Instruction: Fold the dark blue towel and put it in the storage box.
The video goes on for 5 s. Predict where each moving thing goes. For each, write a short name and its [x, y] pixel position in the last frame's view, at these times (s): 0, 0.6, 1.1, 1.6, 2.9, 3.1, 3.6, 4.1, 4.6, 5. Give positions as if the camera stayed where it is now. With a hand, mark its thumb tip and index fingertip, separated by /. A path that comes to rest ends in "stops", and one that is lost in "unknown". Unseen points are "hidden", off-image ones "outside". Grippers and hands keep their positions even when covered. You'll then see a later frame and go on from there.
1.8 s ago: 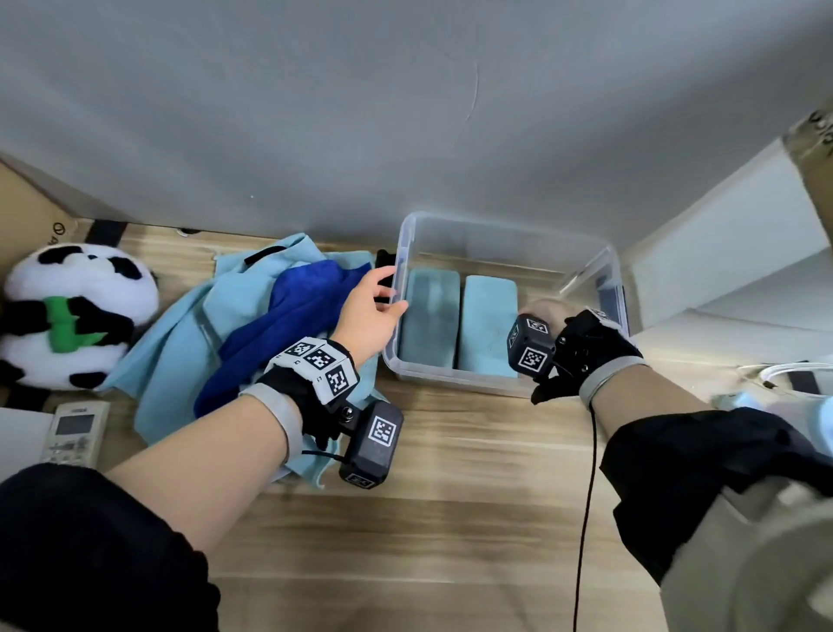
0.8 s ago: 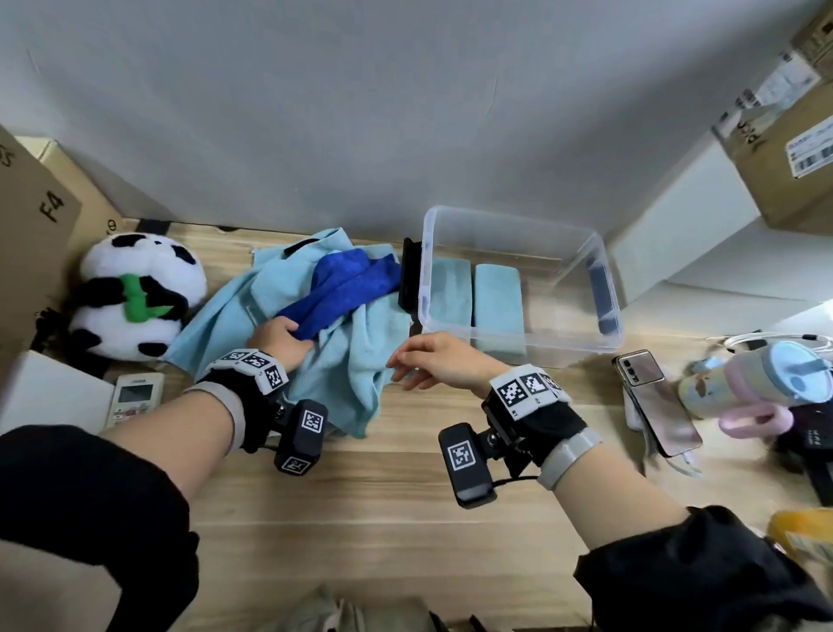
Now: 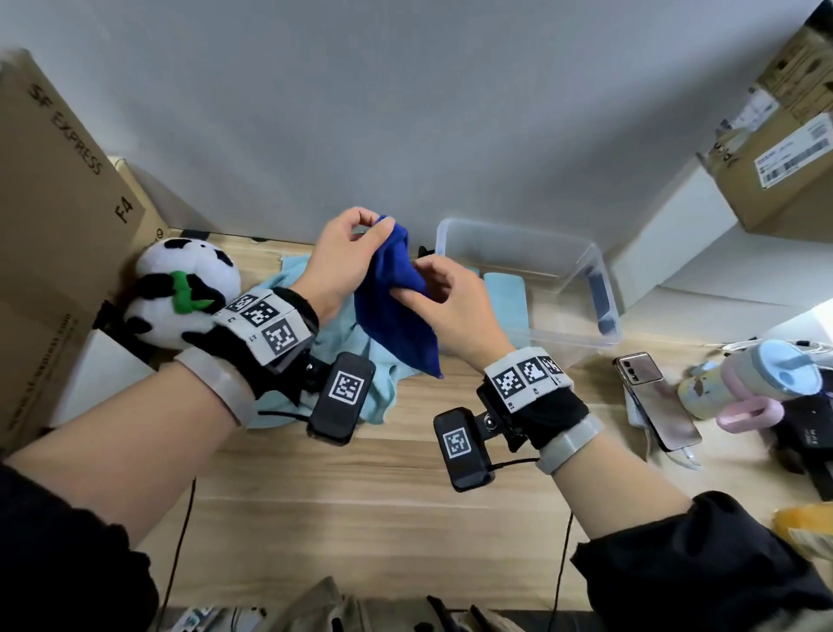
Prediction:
dark blue towel: [393, 302] [527, 412] [543, 403] [527, 427] [524, 382] [544, 382] [600, 331] [530, 456] [518, 490] [517, 469]
left hand: [391, 219]/[387, 231] [507, 359]/[501, 335] [511, 364]/[517, 362] [545, 325]/[550, 326] [462, 278]/[459, 286] [445, 297]/[452, 299] [472, 259]/[486, 264] [422, 419]/[431, 425] [422, 469]/[427, 472] [429, 403]/[431, 407]
right hand: [396, 290]/[402, 275] [514, 326]/[531, 347] [544, 333]/[559, 352] [503, 379]/[522, 374] [594, 395]/[625, 399] [638, 367]/[645, 369] [717, 318]/[713, 316] [603, 477]/[594, 473] [580, 527]/[580, 522] [590, 460]/[590, 462]

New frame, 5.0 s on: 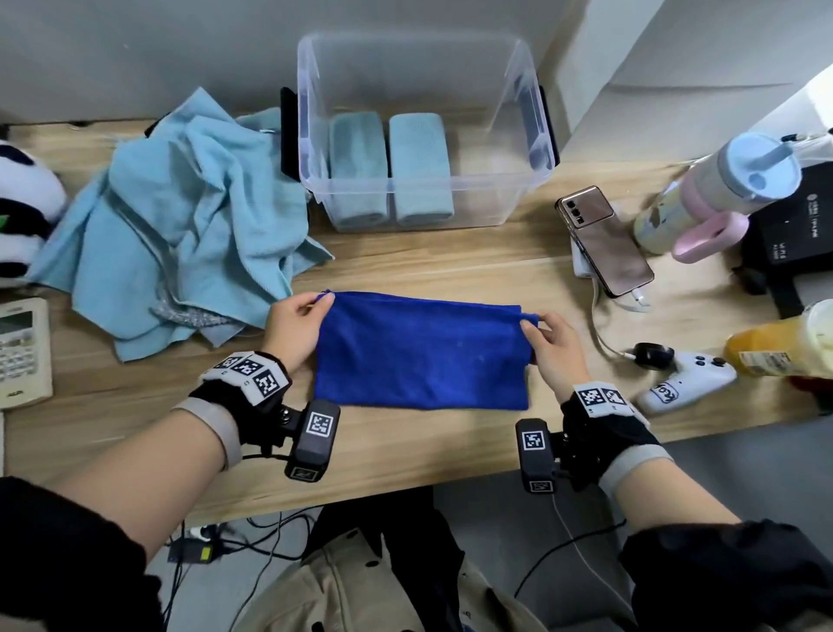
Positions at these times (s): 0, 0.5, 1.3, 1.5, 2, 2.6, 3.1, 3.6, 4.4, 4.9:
dark blue towel: [423, 352] [419, 344] [424, 347] [424, 350] [436, 329] [430, 266] [412, 374] [414, 382] stops
left hand: [331, 294]/[335, 299] [329, 284]/[328, 292] [428, 307]/[435, 272] [480, 313]/[482, 281] [430, 254]/[437, 261] [352, 268]/[364, 266] [348, 466]/[354, 460] [364, 435]/[356, 444] [353, 439]/[344, 442] [362, 419]/[353, 433]
right hand: [525, 324]/[522, 326] [516, 305]/[516, 308] [478, 346]/[475, 338] [467, 348]/[444, 318] [503, 332]/[504, 336] [510, 277]/[496, 258] [454, 471]/[452, 462] [470, 408]/[479, 422] [452, 423]/[468, 435] [443, 455]/[454, 456]

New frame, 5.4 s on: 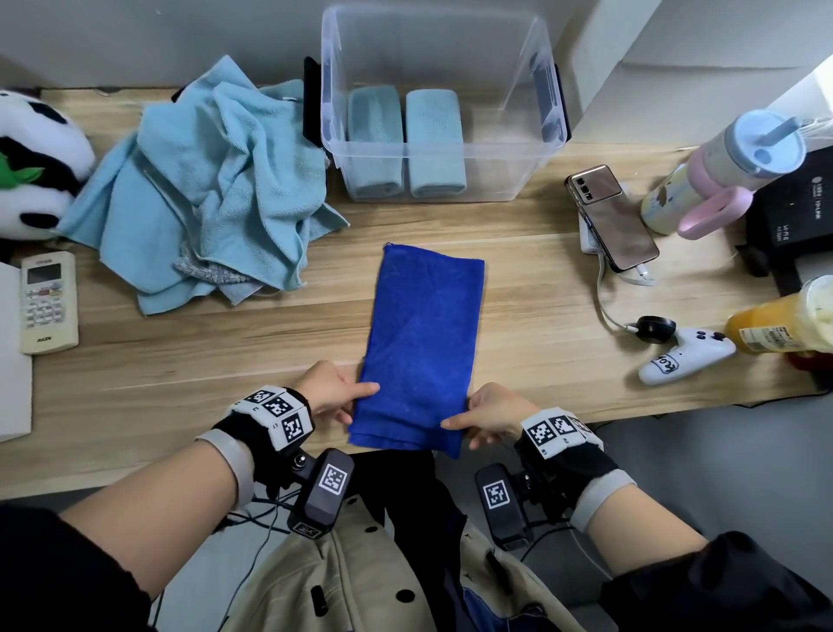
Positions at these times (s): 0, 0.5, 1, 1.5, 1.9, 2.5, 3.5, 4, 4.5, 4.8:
dark blue towel: [420, 348] [418, 361] [420, 355] [423, 329] [423, 324] [422, 326] [421, 337] [420, 337] [421, 320] [423, 315]
left hand: [376, 389]/[355, 399] [359, 450]/[348, 452] [391, 442]/[375, 419] [397, 388]/[413, 385] [412, 371]/[388, 387] [404, 374]/[422, 371] [373, 374]/[365, 370] [373, 373]/[363, 365] [389, 391]/[393, 366] [383, 337]/[387, 336]
right hand: [442, 427]/[463, 428] [457, 447]/[473, 450] [447, 421]/[455, 419] [454, 370]/[465, 380] [446, 399]/[433, 342] [429, 387]/[426, 358] [450, 381]/[464, 380] [435, 424]/[436, 396] [449, 364]/[451, 361] [451, 363]/[458, 348]

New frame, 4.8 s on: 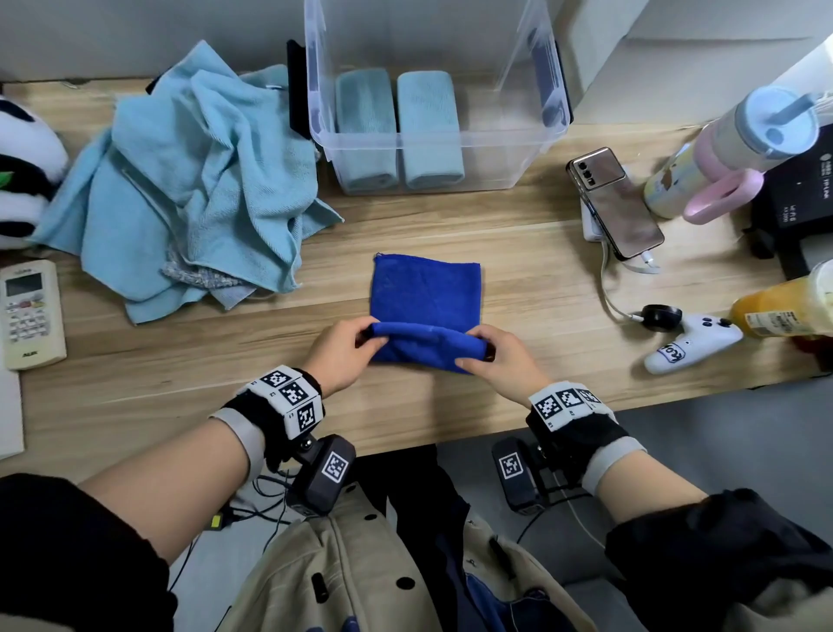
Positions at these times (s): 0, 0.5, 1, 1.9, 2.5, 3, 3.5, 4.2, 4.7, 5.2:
dark blue towel: [424, 313] [425, 309] [423, 307] [433, 284] [418, 299] [426, 303] [439, 204] [489, 53] [483, 75] [478, 97]
left hand: [384, 337]/[388, 336] [384, 322]/[374, 312] [381, 318]/[370, 303] [404, 284]/[388, 263] [383, 275]/[361, 281] [427, 296]/[419, 294] [432, 193]/[433, 165] [317, 71]/[302, 36] [316, 68]/[305, 27] [318, 66]/[307, 37]
right hand: [455, 361]/[462, 345] [459, 335]/[476, 324] [448, 362]/[452, 338] [465, 294]/[474, 285] [445, 323]/[466, 341] [453, 303]/[466, 329] [451, 197]/[445, 188] [499, 49]/[499, 54] unknown

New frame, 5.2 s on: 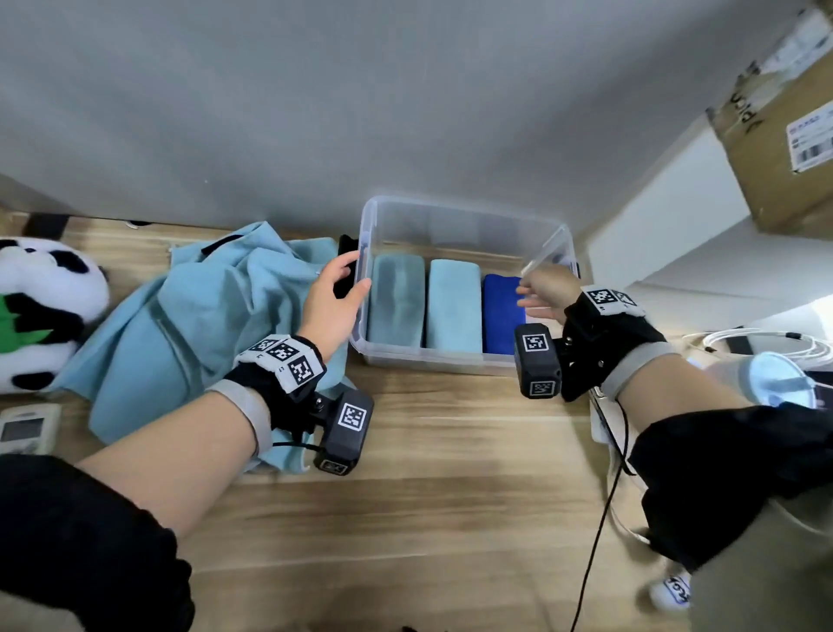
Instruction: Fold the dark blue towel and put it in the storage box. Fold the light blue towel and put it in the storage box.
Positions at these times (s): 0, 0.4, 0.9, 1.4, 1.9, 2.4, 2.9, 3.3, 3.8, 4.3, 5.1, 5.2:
light blue towel: [247, 297] [247, 297] [269, 319] [284, 330] [352, 362] [453, 419] [440, 421] [443, 402] [487, 387] [512, 317] [441, 511] [439, 507]
left hand: [366, 278]/[360, 250] [281, 331]/[277, 346] [253, 382]/[241, 378] [244, 289]/[220, 301] [357, 354]/[340, 379] [474, 442]/[444, 388] [447, 439]/[452, 400] [405, 427]/[404, 416] [372, 406]/[364, 407] [353, 287]/[367, 308] [347, 526]/[352, 522] [347, 510]/[348, 507]
right hand: [520, 278]/[512, 282] [405, 350]/[410, 382] [341, 428]/[333, 446] [259, 425]/[303, 323] [370, 452]/[372, 453] [506, 431]/[485, 475] [465, 476]/[497, 443] [573, 421]/[571, 461] [706, 385]/[671, 377] outside [546, 545]/[545, 564] [549, 528]/[550, 553]

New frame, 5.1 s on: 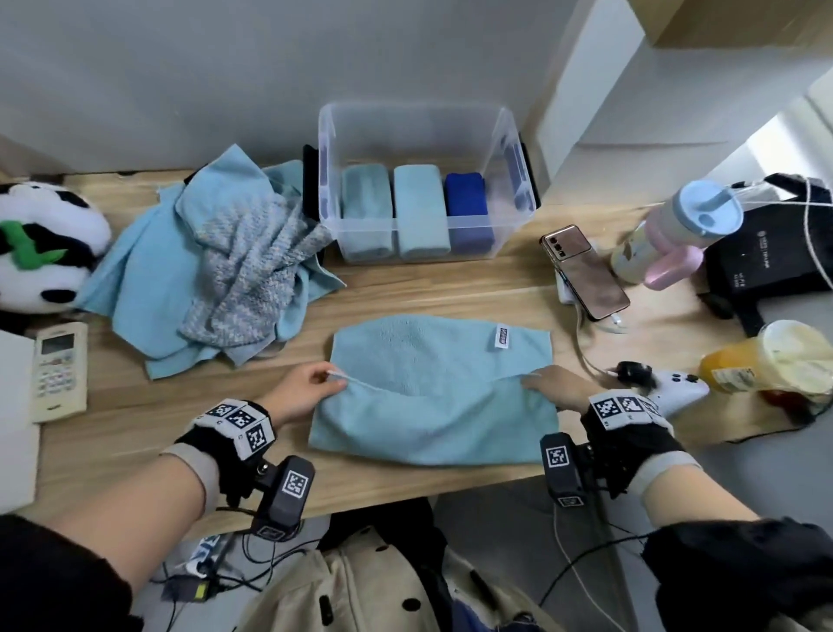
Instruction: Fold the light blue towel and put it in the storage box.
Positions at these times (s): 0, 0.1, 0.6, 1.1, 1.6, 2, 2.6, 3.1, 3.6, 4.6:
light blue towel: [436, 391] [434, 388] [437, 373] [431, 376] [439, 359] [439, 357] [412, 364] [435, 356] [432, 349] [450, 175]
left hand: [344, 384]/[348, 380] [343, 371]/[343, 368] [371, 315]/[366, 295] [350, 364]/[341, 350] [354, 293]/[350, 286] [365, 298]/[350, 295] [326, 328]/[305, 302] [459, 283]/[462, 283] [457, 273]/[465, 280] [370, 81]/[356, 79]
right hand: [522, 382]/[520, 393] [524, 371]/[525, 384] [518, 379]/[512, 391] [516, 371]/[506, 372] [541, 338]/[534, 339] [535, 334]/[553, 335] [492, 319]/[494, 316] [463, 302]/[483, 286] [457, 284]/[469, 288] [585, 96]/[594, 89]

